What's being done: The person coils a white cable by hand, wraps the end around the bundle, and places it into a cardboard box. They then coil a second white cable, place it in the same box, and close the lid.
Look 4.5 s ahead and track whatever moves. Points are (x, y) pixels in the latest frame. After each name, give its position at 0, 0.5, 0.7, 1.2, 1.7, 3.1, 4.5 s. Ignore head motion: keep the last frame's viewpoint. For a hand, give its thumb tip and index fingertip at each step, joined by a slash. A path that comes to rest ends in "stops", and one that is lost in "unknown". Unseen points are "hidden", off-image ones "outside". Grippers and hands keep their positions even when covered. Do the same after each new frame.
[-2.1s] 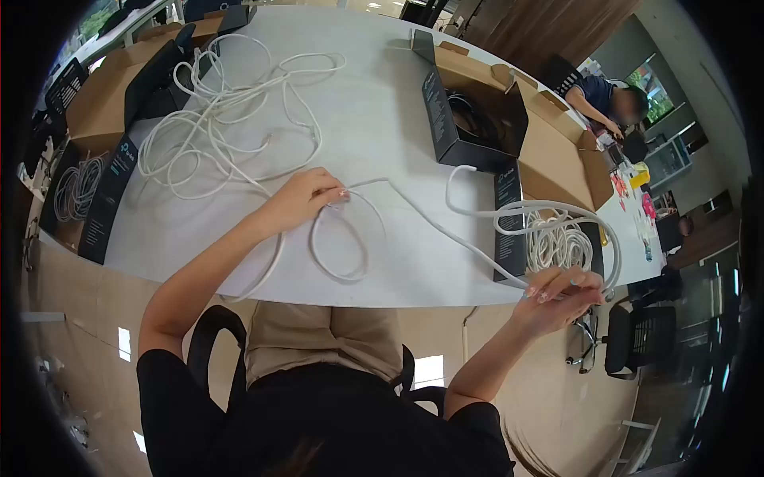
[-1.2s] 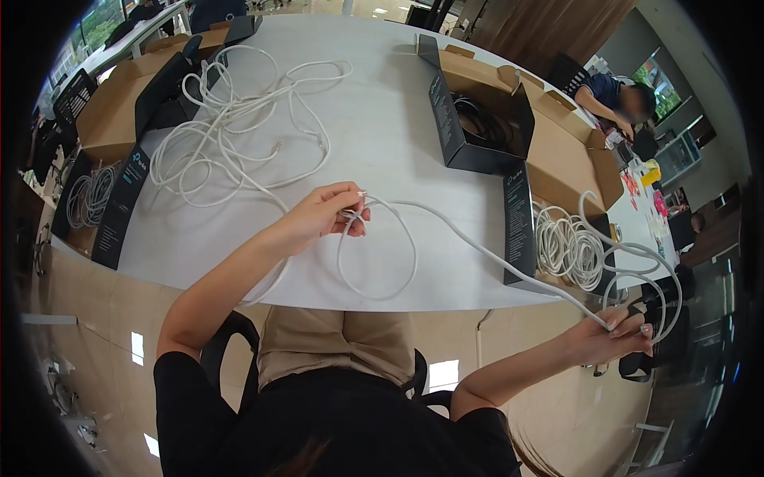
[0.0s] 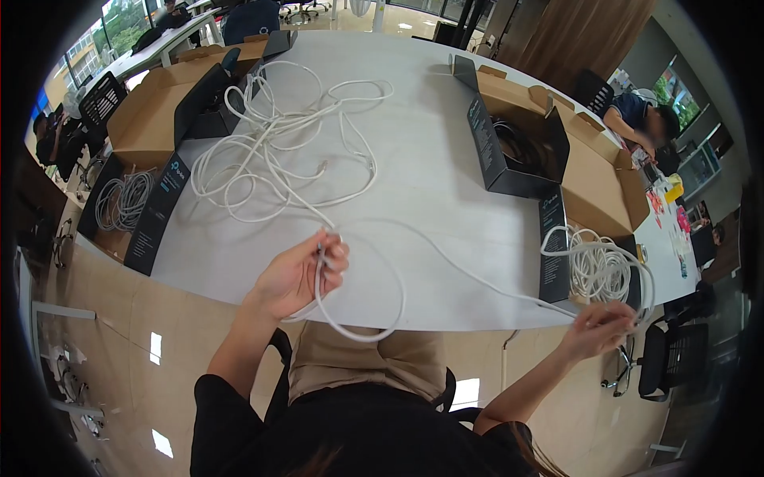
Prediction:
white cable: (454, 262) (417, 265) (418, 234) (442, 282) (442, 284) (365, 279) (433, 346)
left hand: (320, 229)/(319, 248) (294, 192)/(305, 193) (267, 195)/(286, 162) (338, 302)/(364, 281) (409, 321)/(414, 327) (271, 202)/(284, 211) (397, 340)/(415, 386)
right hand: (632, 325)/(608, 309) (544, 287)/(515, 289) (562, 261)/(536, 258) (551, 299)/(523, 283) (449, 257)/(480, 239) (379, 295)/(392, 259) (596, 228)/(569, 149)

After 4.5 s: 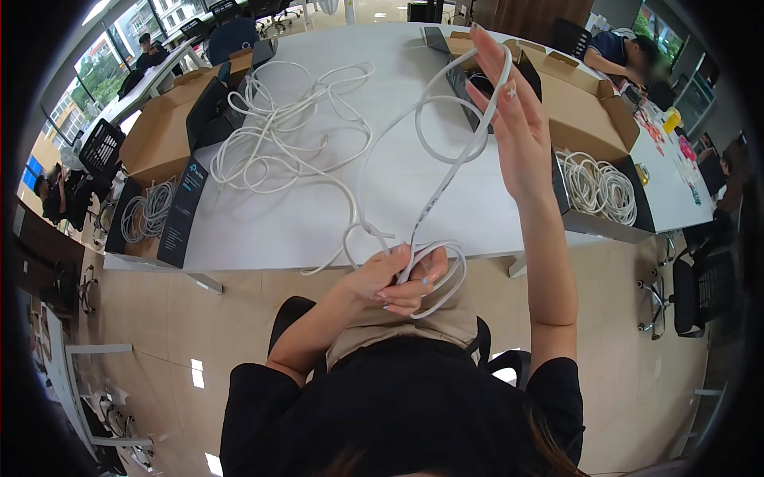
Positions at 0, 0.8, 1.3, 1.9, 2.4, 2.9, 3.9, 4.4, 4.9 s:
white cable: (424, 215) (418, 215) (264, 205) (277, 238) (373, 244) (358, 193) (413, 260) (430, 259) (405, 256)
left hand: (399, 229)/(426, 279) (406, 234)/(405, 289) (161, 236)/(164, 239) (255, 149)/(259, 145) (374, 260)/(387, 290) (315, 189)/(342, 204) (409, 328)/(420, 303) (416, 263)/(390, 286) (372, 264)/(368, 280)
right hand: (516, 82)/(483, 45) (426, 146)/(490, 50) (430, 215)/(390, 190) (479, 240)/(471, 187) (537, 130)/(522, 97) (400, 239)/(404, 233) (492, 198)/(462, 213) (451, 289)/(431, 177) (407, 243)/(405, 242)

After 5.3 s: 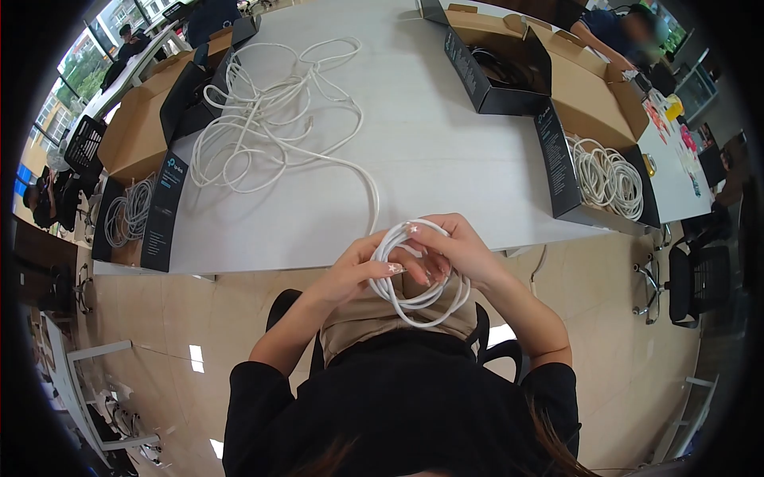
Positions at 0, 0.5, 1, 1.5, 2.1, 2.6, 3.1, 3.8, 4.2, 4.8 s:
white cable: (420, 272) (416, 249) (421, 269) (413, 264) (417, 263) (426, 254) (428, 273) (416, 259) (413, 248) (412, 242)
left hand: (397, 256)/(416, 252) (363, 209)/(396, 228) (402, 275)/(430, 268) (387, 245)/(395, 267) (398, 253)/(406, 269) (400, 260)/(408, 284) (396, 279)/(400, 295) (382, 241)/(396, 230) (379, 228)/(394, 213) (380, 227)/(396, 210)
right hand: (413, 230)/(406, 246) (429, 227)/(412, 220) (433, 226)/(427, 240) (427, 239)/(421, 207) (431, 219)/(423, 210) (454, 204)/(442, 190) (448, 230)/(432, 225) (430, 258)/(414, 247) (454, 246)/(444, 201) (436, 228)/(434, 217)

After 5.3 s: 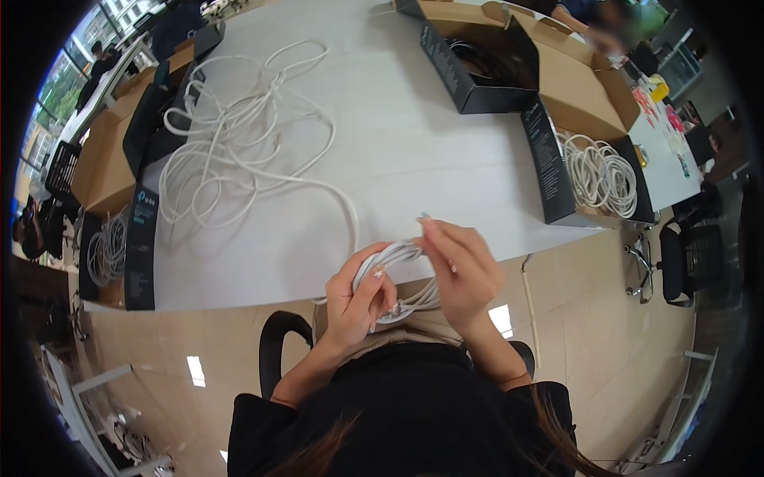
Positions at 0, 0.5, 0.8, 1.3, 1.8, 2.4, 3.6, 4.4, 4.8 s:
white cable: (400, 278) (390, 275) (405, 272) (618, 158) (605, 170) (595, 173) (606, 173) stops
tangled white cables: (236, 141) (236, 141) (236, 141) (236, 141) (236, 141) (236, 141) (235, 143) (238, 156) (299, 159)
left hand: (374, 267)/(388, 246) (379, 282)/(384, 255) (404, 279)/(407, 251) (439, 452)/outside (450, 424)/(477, 469) (192, 244)/(184, 229) (108, 334)/(105, 324) (101, 351)/(99, 335) (206, 238)/(174, 198)
right hand: (420, 245)/(434, 218) (415, 277)/(414, 239) (429, 274)/(434, 254) (645, 159)/(642, 163) (614, 161)/(618, 158) (587, 152)/(596, 131) (399, 134)/(394, 131) (614, 59)/(615, 55) (651, 80)/(649, 72)

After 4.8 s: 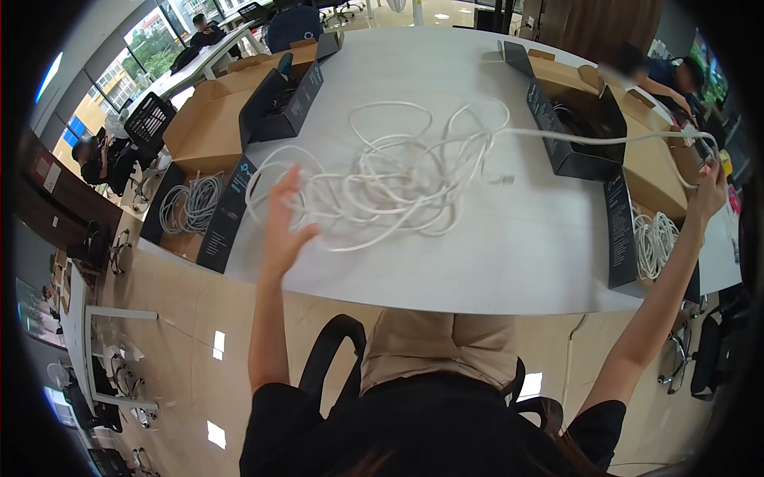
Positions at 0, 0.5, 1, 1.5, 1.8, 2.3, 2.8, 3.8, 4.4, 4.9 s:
tangled white cables: (400, 181) (483, 119) (501, 127) (508, 141) (527, 116) (533, 135) (527, 144) (506, 159) (467, 101) (477, 149)
left hand: (322, 224)/(297, 179) (368, 83)/(365, 70) (347, 50)/(348, 46) (366, 43)/(369, 49) (361, 68)/(366, 43) (458, 139)/(464, 121) (487, 142)/(491, 136) (357, 42)/(373, 42) (294, 77)/(301, 67) (293, 71)/(300, 64)

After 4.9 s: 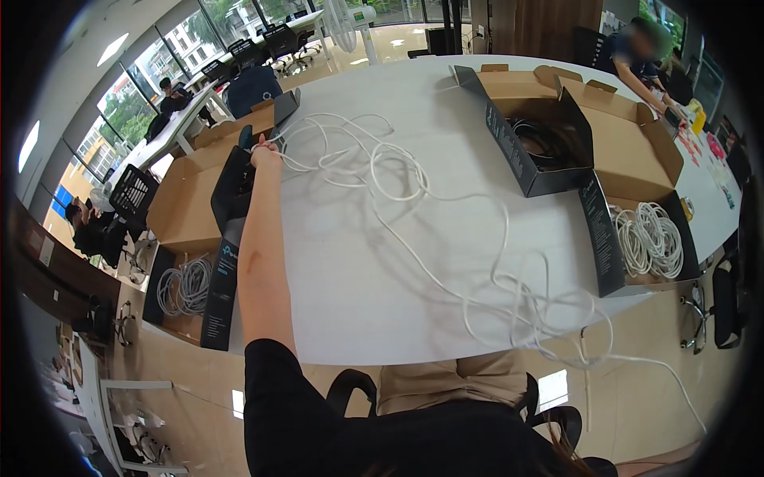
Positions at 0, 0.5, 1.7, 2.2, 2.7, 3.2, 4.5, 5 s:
tangled white cables: (424, 227) (445, 241) (457, 228) (442, 231) (443, 240) (449, 243) (445, 242) (398, 200)
left hand: (255, 143)/(259, 135) (313, 136)/(304, 120) (409, 255)/(414, 250) (436, 277)/(455, 250) (483, 233)/(481, 216) (469, 226)/(468, 213) (421, 256)/(428, 258) (325, 148)/(343, 157)

